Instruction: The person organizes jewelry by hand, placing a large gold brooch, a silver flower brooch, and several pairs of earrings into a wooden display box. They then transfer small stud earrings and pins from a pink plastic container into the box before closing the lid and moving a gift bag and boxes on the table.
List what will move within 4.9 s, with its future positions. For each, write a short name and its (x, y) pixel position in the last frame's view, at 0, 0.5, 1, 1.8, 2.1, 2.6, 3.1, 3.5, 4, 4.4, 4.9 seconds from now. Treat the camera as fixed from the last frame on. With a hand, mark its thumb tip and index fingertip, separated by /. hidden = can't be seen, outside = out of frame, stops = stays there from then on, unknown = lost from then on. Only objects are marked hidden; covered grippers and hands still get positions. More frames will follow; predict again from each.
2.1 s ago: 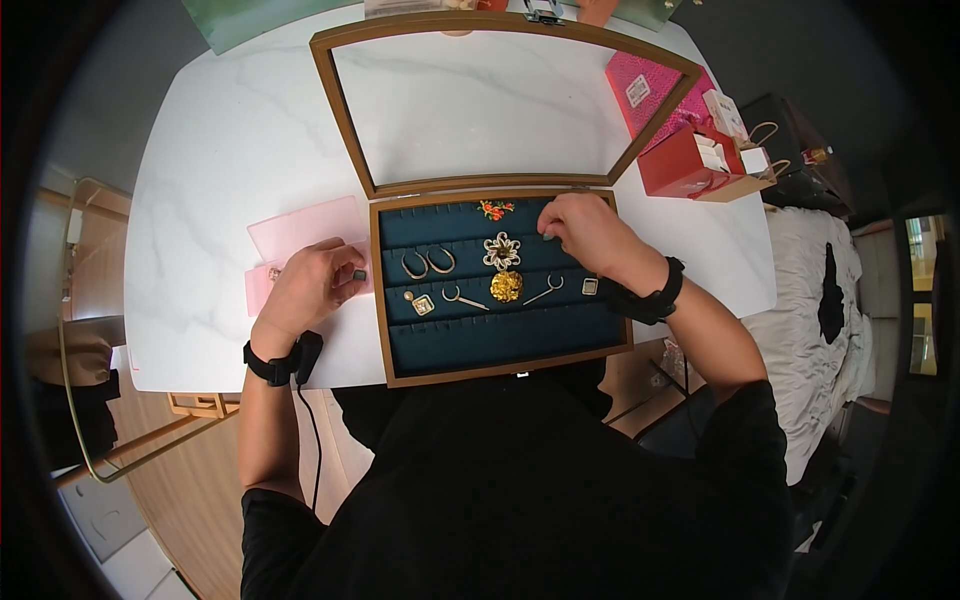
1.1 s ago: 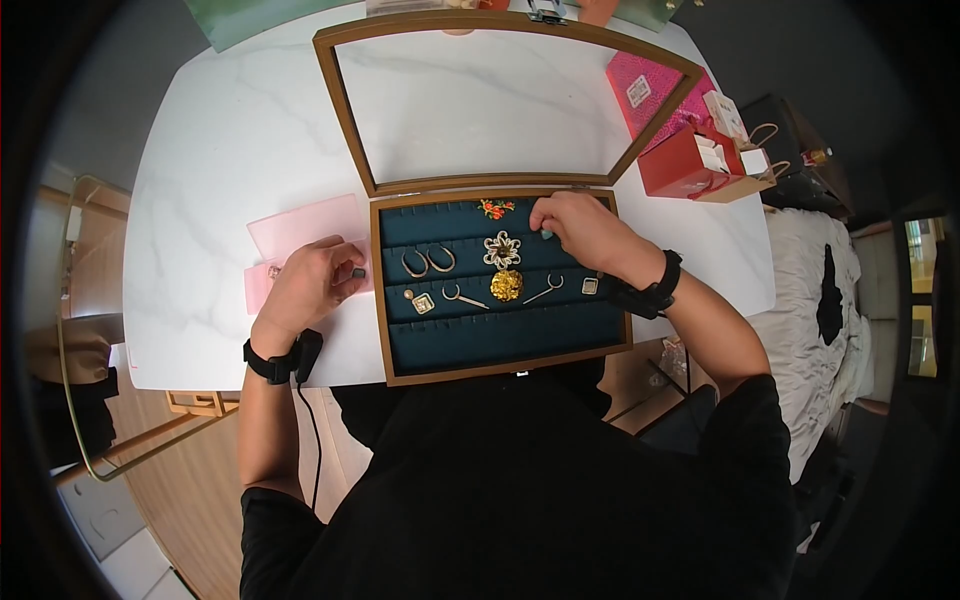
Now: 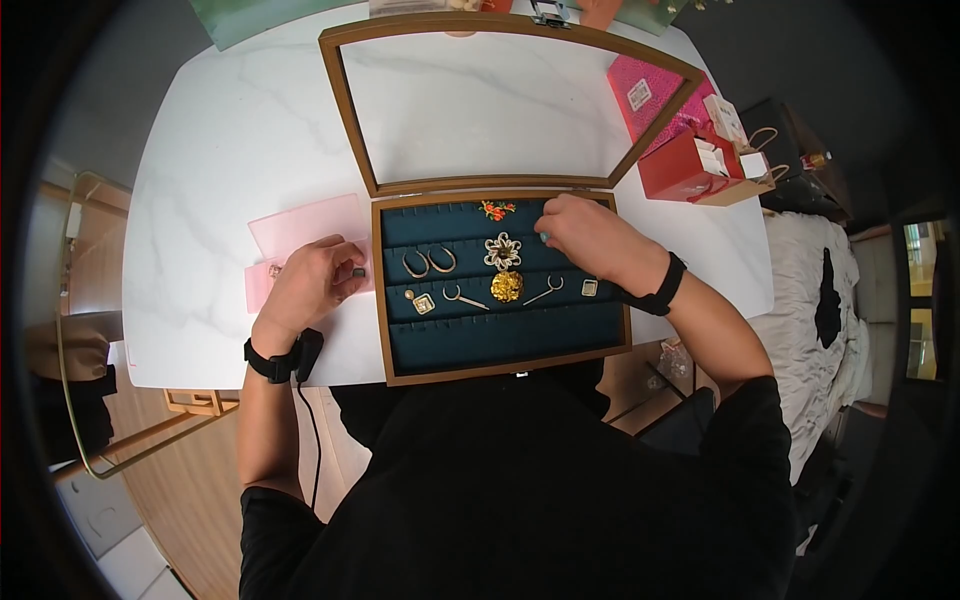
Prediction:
light blue square stud earring: (358, 271) (359, 271) (358, 272) (358, 272) (359, 272) (348, 252) (397, 249) (433, 247) (475, 245) (471, 244) hidden
left hand: (359, 279)/(354, 267) (356, 281)/(355, 267) (355, 280)/(353, 266) (353, 280)/(354, 266) (352, 278)/(354, 268) (345, 261)/(348, 252) (463, 248)/(473, 239) (460, 242)/(470, 234) (460, 248)/(464, 241) (457, 248)/(447, 240) (454, 250)/(443, 243)
right hand: (552, 246)/(544, 234) (555, 251)/(557, 242) (556, 252)/(554, 242) (558, 247)/(559, 242) (573, 216)/(575, 198) (594, 261)/(601, 246) (591, 287)/(598, 271) (604, 285)/(610, 269) stops

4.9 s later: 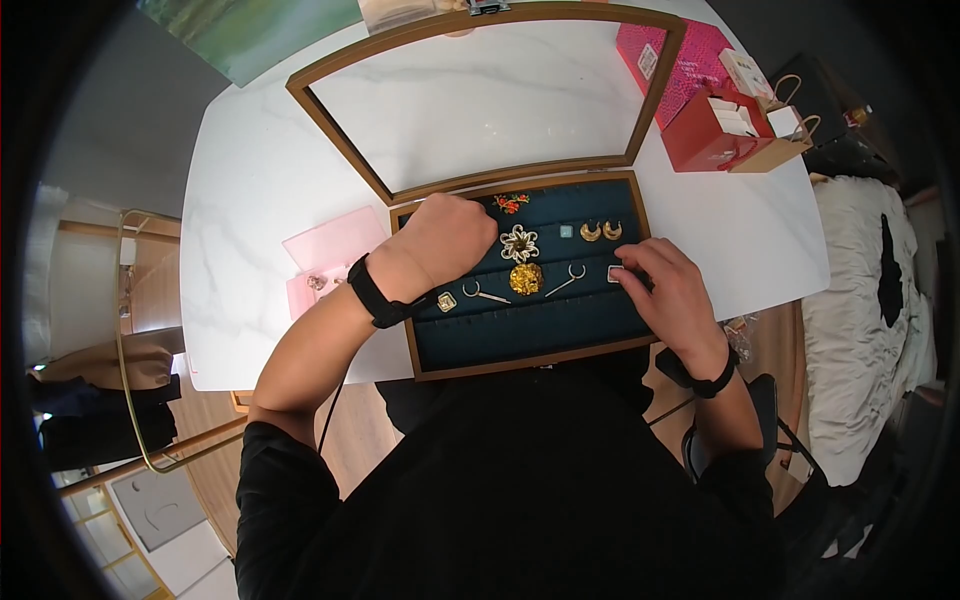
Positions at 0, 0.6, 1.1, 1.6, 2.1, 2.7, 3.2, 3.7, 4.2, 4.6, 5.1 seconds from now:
left hand: (471, 247)/(461, 242) (473, 240)/(467, 240) (473, 244)/(466, 250) (462, 242)/(453, 236) (433, 263)/(427, 250) (426, 268)/(420, 252) (428, 268)/(422, 250) (428, 269)/(422, 249) (427, 269)/(420, 251) (427, 268)/(422, 250) (434, 265)/(429, 246)
right hand: (618, 270)/(621, 252) (617, 270)/(620, 251) (614, 272)/(618, 252) (604, 266)/(606, 250) (576, 239)/(563, 226) (575, 236)/(567, 231) (570, 241)/(564, 226) (574, 237)/(572, 229) (571, 233)/(573, 234) (570, 236)/(574, 233) (570, 242)/(574, 230)

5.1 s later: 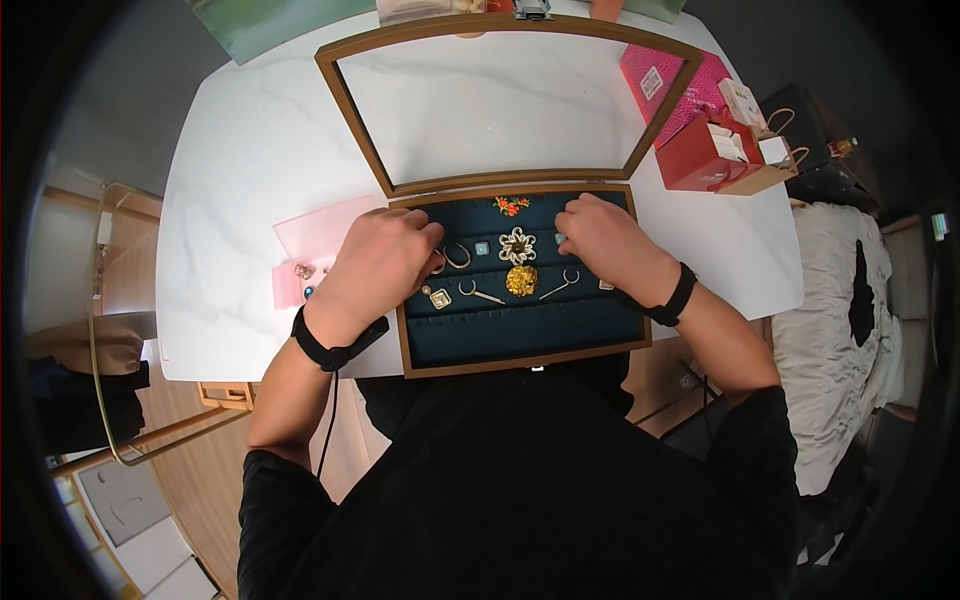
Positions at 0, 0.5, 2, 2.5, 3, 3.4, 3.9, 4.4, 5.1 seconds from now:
ornate ring with pink stones: (303, 271) (303, 271) (305, 293) (346, 304) (404, 318) (509, 340) (524, 347) stops
left hand: (435, 261)/(432, 240) (404, 316)/(387, 311) (296, 312)/(295, 298) (300, 299)/(300, 296) (402, 325)/(399, 310) (501, 356)/(504, 336) (508, 355)/(514, 341) stops
right hand: (566, 248)/(571, 237) (575, 275)/(581, 256) (372, 297)/(362, 293) (416, 356)/(407, 345) (549, 284)/(549, 266) (556, 334)/(556, 318) (540, 351)/(542, 342) (537, 350)/(536, 341) (536, 345)/(532, 339)

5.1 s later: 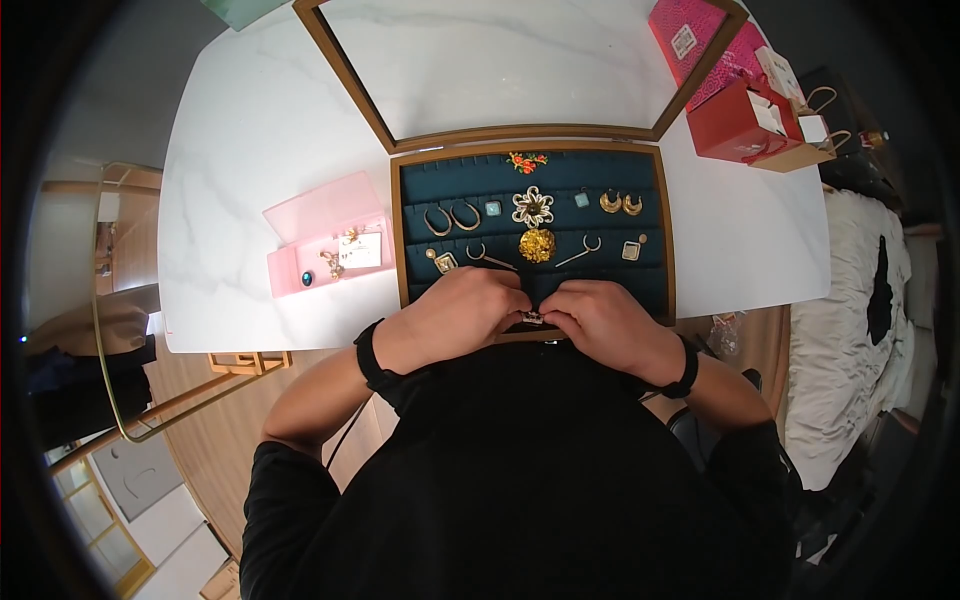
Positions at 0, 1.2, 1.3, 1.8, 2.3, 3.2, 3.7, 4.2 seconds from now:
left hand: (515, 323)/(523, 311) (519, 323)/(516, 318) (519, 324)/(518, 317) (522, 329)/(526, 320) (521, 323)/(522, 311) (516, 321)/(517, 314) (521, 321)/(520, 314) (489, 317)/(484, 309)
right hand: (549, 318)/(545, 311) (551, 322)/(554, 314) (551, 319)/(554, 314) (550, 318)/(543, 308) (544, 324)/(544, 310) (547, 317)/(554, 312) (570, 316)/(574, 312) (570, 318)/(576, 308)

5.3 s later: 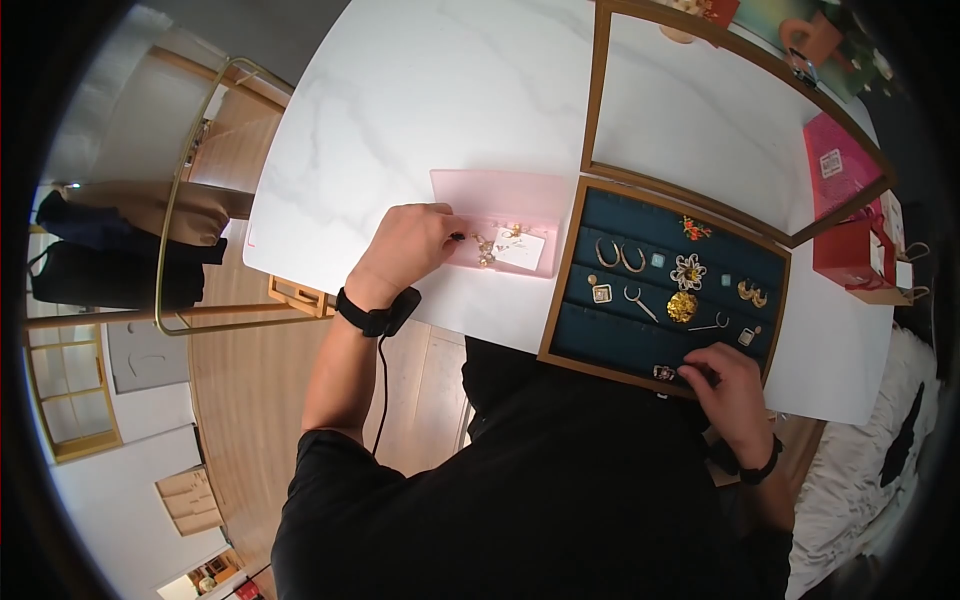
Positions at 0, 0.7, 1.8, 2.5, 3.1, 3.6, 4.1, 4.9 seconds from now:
left hand: (449, 239)/(460, 231) (678, 355)/(691, 342) (640, 388)/(659, 380) (622, 378)/(650, 370) (636, 370)/(651, 365) (639, 370)/(658, 363) (635, 368)/(652, 360) (644, 373)/(658, 368)
right hand: (685, 370)/(691, 360) (700, 344)/(686, 339) (678, 380)/(681, 371) (677, 379)/(685, 376) (665, 378)/(668, 369) (664, 376)/(671, 369) (668, 378)/(675, 372) (671, 379)/(676, 369)

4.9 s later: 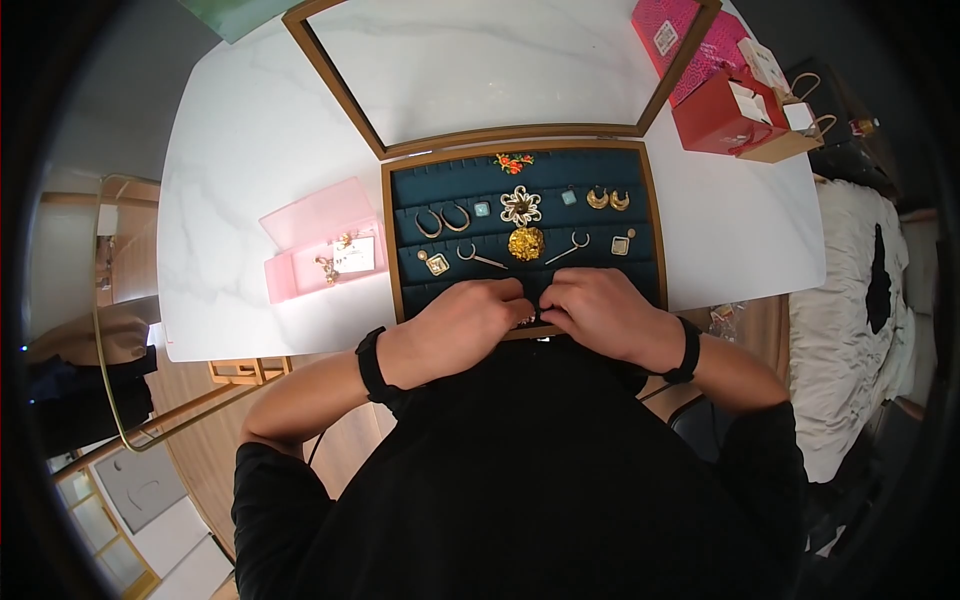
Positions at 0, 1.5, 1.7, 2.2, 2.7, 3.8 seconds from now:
small gold ring: (321, 259) (321, 259) hidden hidden hidden (457, 278)
left hand: (510, 324)/(525, 315) (342, 304)/(335, 299) (323, 261)/(318, 250) (333, 253)/(336, 240) (318, 258)/(318, 246) (430, 287)/(438, 272)
right hand: (547, 320)/(549, 308) (578, 307)/(595, 317) (579, 305)/(597, 317) (578, 306)/(596, 316) (578, 305)/(595, 316) (515, 310)/(512, 292)

